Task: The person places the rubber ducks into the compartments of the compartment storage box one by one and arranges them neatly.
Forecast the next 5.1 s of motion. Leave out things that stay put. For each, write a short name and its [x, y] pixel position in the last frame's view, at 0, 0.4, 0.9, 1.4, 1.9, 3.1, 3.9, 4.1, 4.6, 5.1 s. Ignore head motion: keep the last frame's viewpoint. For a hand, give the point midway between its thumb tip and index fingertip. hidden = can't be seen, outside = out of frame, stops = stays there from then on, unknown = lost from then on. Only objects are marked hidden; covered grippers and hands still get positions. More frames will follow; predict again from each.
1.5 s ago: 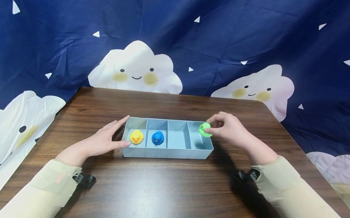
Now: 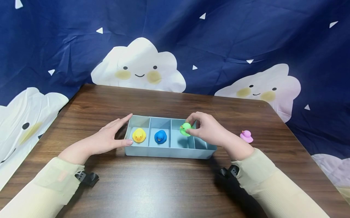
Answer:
green rubber duck: [186, 130] [183, 130] [183, 130] [182, 129] [183, 128] [184, 129] [183, 135] [183, 137] stops
right hand: [190, 129] [187, 130] [187, 130] [187, 131] [184, 130] [188, 131] [187, 137] stops

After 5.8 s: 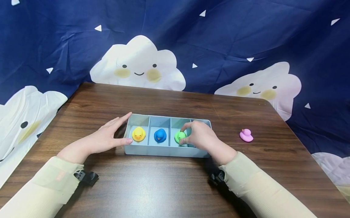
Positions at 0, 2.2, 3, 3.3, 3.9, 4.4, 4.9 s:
pink rubber duck: [246, 136] [246, 136] [243, 129] [234, 124] [217, 124] [208, 127] [204, 131]
right hand: [184, 138] [253, 134] [247, 127] [240, 123] [223, 124] [214, 128] [210, 131]

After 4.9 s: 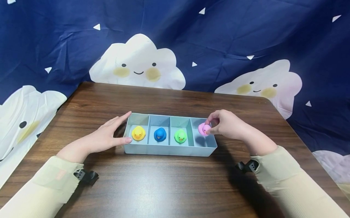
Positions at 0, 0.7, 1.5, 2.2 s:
pink rubber duck: [205, 130] [201, 134] [200, 137] [200, 138]
right hand: [210, 130] [207, 135] [205, 137] [204, 138]

